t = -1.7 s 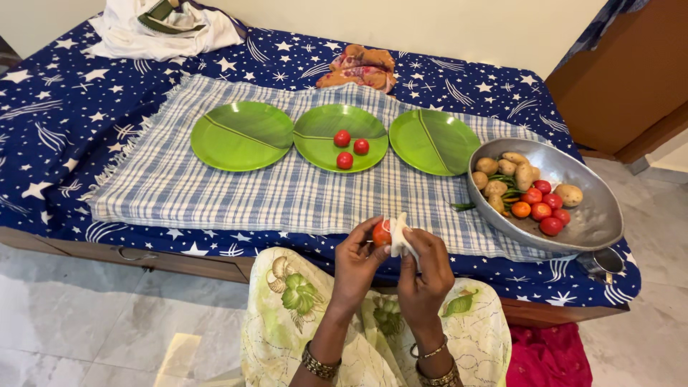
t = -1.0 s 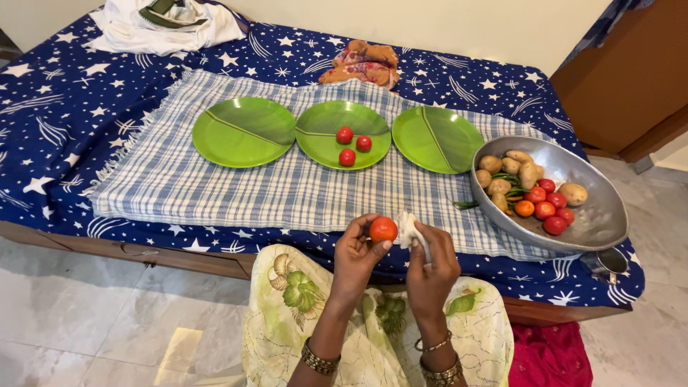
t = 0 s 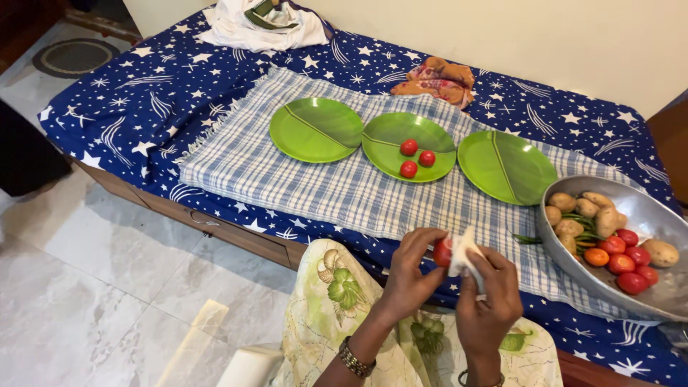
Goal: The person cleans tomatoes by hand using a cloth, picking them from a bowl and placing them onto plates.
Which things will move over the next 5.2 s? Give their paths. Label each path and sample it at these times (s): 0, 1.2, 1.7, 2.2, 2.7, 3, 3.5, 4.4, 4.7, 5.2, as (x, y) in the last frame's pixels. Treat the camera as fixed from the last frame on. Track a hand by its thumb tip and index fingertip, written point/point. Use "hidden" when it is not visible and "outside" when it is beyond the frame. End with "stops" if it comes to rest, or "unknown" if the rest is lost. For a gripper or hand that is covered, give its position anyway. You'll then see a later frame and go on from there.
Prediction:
red tomato: (443, 252) (449, 261) (453, 261) (452, 260) (446, 258) (443, 257) (437, 255) (442, 258) (443, 256) (434, 253)
small white cloth: (463, 255) (479, 261) (481, 260) (482, 260) (469, 258) (457, 256) (456, 256) (466, 258) (476, 253) (455, 255)
left hand: (444, 267)/(445, 233) (452, 276)/(452, 246) (450, 274)/(453, 243) (453, 274)/(454, 244) (450, 274)/(445, 245) (447, 276)/(452, 250) (446, 272)/(451, 243) (449, 273)/(449, 239) (446, 269)/(432, 243) (437, 267)/(433, 243)
right hand: (469, 271)/(472, 250) (479, 266)/(485, 250) (485, 266)/(491, 252) (484, 267)/(491, 252) (474, 265)/(479, 249) (459, 268)/(464, 251) (459, 264)/(464, 249) (471, 269)/(478, 256) (477, 264)/(485, 250) (460, 264)/(462, 248)

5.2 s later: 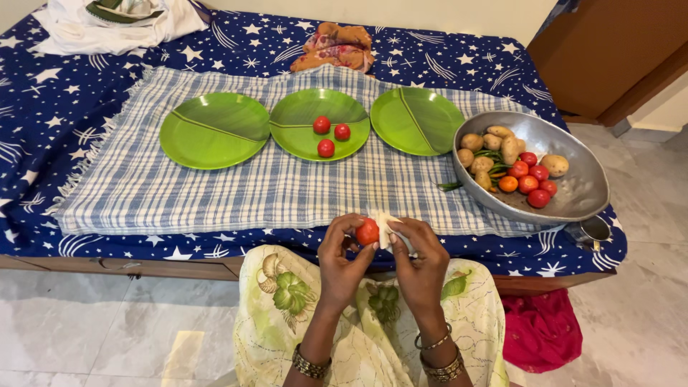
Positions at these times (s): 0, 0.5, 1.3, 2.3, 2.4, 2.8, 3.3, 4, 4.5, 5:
left hand: (373, 244)/(363, 223) (379, 246)/(366, 217) (379, 247)/(370, 215) (371, 244)/(360, 216) (376, 247)/(365, 219) (377, 247)/(367, 220) (375, 244)/(370, 217) (387, 249)/(383, 220) (378, 245)/(367, 221) (378, 241)/(376, 218)
right hand: (393, 236)/(390, 221) (394, 235)/(393, 222) (395, 239)/(394, 224) (384, 243)/(381, 227) (394, 237)/(391, 221) (386, 250)/(384, 234) (382, 257)/(376, 239) (404, 242)/(401, 229) (395, 241)/(391, 224) (390, 252)/(380, 232)

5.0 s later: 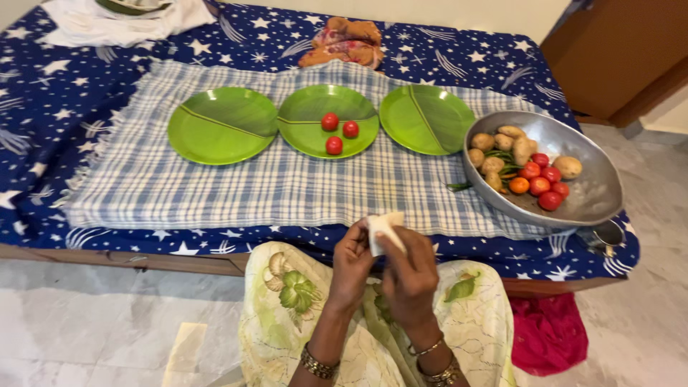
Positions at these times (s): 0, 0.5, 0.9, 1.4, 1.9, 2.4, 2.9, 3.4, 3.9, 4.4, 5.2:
small white cloth: (383, 231) (381, 232) (406, 226) (402, 226) (394, 231) (401, 229) (390, 231) (391, 235) (390, 235) (382, 233) (381, 232)
left hand: (383, 241)/(380, 218) (381, 242)/(375, 212) (390, 244)/(377, 220) (385, 244)/(376, 215) (386, 241)/(380, 216) (388, 244)/(383, 215) (388, 242)/(383, 212) (386, 252)/(387, 219) (387, 259)/(387, 227) (378, 252)/(375, 220) (375, 259)/(382, 214)
right hand: (395, 253)/(385, 232) (393, 253)/(386, 234) (408, 233)/(417, 211) (406, 234)/(409, 215) (403, 241)/(404, 223) (408, 239)/(408, 221) (400, 243)/(400, 228) (400, 248)/(400, 230) (394, 255)/(389, 234) (389, 248)/(386, 229) (386, 251)/(379, 234)

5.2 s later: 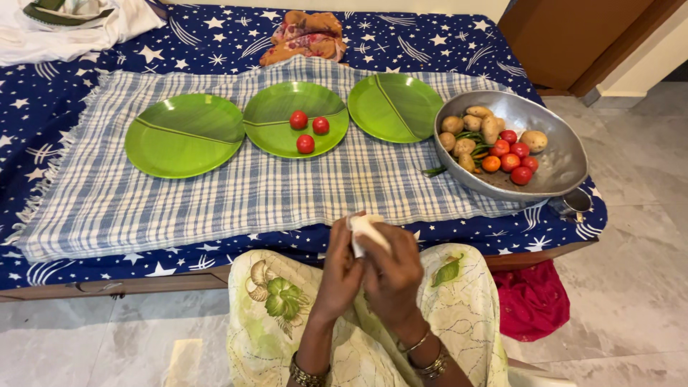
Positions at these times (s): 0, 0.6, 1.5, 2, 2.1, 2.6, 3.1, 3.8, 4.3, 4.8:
red tomato: hidden hidden (369, 241) (352, 237) (362, 237) (356, 236) (350, 234) (354, 235) (360, 235) (366, 236)
small white cloth: (365, 232) (362, 234) (379, 229) (368, 235) (378, 231) (372, 231) (365, 231) (369, 231) (370, 231) (382, 230)
left hand: (362, 259)/(365, 213) (359, 262)/(363, 218) (375, 255)/(369, 225) (367, 245)/(353, 221) (373, 250)/(364, 220) (371, 259)/(379, 230) (360, 237)/(363, 219) (365, 247)/(361, 222) (369, 256)/(370, 225) (379, 257)/(370, 214)
right hand: (372, 251)/(363, 234) (367, 253)/(357, 237) (386, 234)/(376, 222) (379, 252)/(366, 238) (387, 243)/(379, 229) (378, 248)/(367, 231) (370, 242)/(371, 224) (377, 241)/(376, 224) (374, 250)/(370, 228) (388, 236)/(381, 221)

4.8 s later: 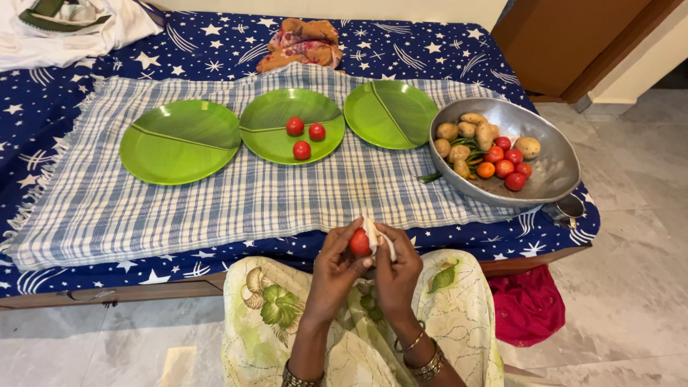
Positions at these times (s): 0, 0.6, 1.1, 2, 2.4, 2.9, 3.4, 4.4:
red tomato: (360, 242) (361, 241) (362, 241) (346, 234) (363, 239) (364, 237) (362, 244) (353, 235)
small white cloth: (375, 235) (376, 240) (384, 234) (358, 234) (374, 236) (379, 244) (373, 238) (368, 233)
left hand: (373, 262)/(363, 220) (373, 255)/(363, 224) (375, 257)/(362, 227) (350, 241)/(348, 213) (369, 253)/(365, 221) (371, 255)/(363, 214) (373, 261)/(362, 229) (360, 252)/(355, 225)
right hand: (381, 241)/(375, 227) (382, 237)/(376, 221) (384, 235)/(381, 221) (370, 244)/(365, 229) (382, 240)/(378, 221) (383, 236)/(376, 220) (381, 240)/(374, 226) (375, 250)/(363, 234)

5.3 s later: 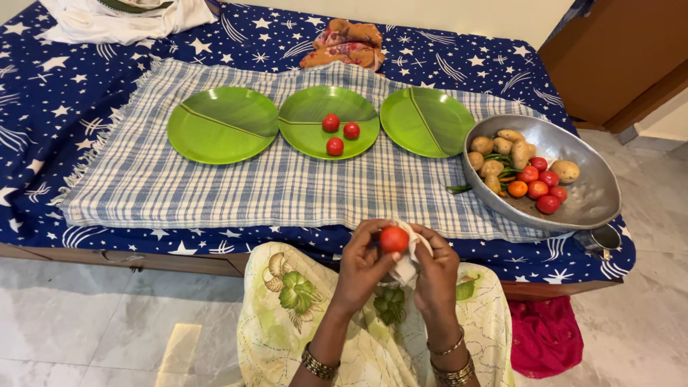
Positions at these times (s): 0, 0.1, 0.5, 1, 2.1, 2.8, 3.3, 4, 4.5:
red tomato: (393, 240) (383, 233) (388, 237) (388, 236) (391, 235) (378, 229) stops
small white cloth: (410, 255) (402, 251) (405, 246) (403, 237) (408, 239) (395, 234) (400, 234) (405, 233) (398, 236)
left hand: (398, 254)/(392, 223) (390, 243)/(382, 212) (392, 247)/(384, 225) (395, 254)/(393, 225) (395, 248)/(387, 219) (385, 238)/(380, 218) (389, 243)/(385, 226) (393, 243)/(388, 221) (390, 240)/(382, 225)
right hand: (415, 239)/(410, 224) (405, 240)/(404, 224) (411, 243)/(410, 226) (402, 251)/(398, 236) (410, 244)/(410, 226) (395, 252)/(385, 237) (401, 248)/(392, 232) (406, 247)/(401, 229) (399, 252)/(392, 235)

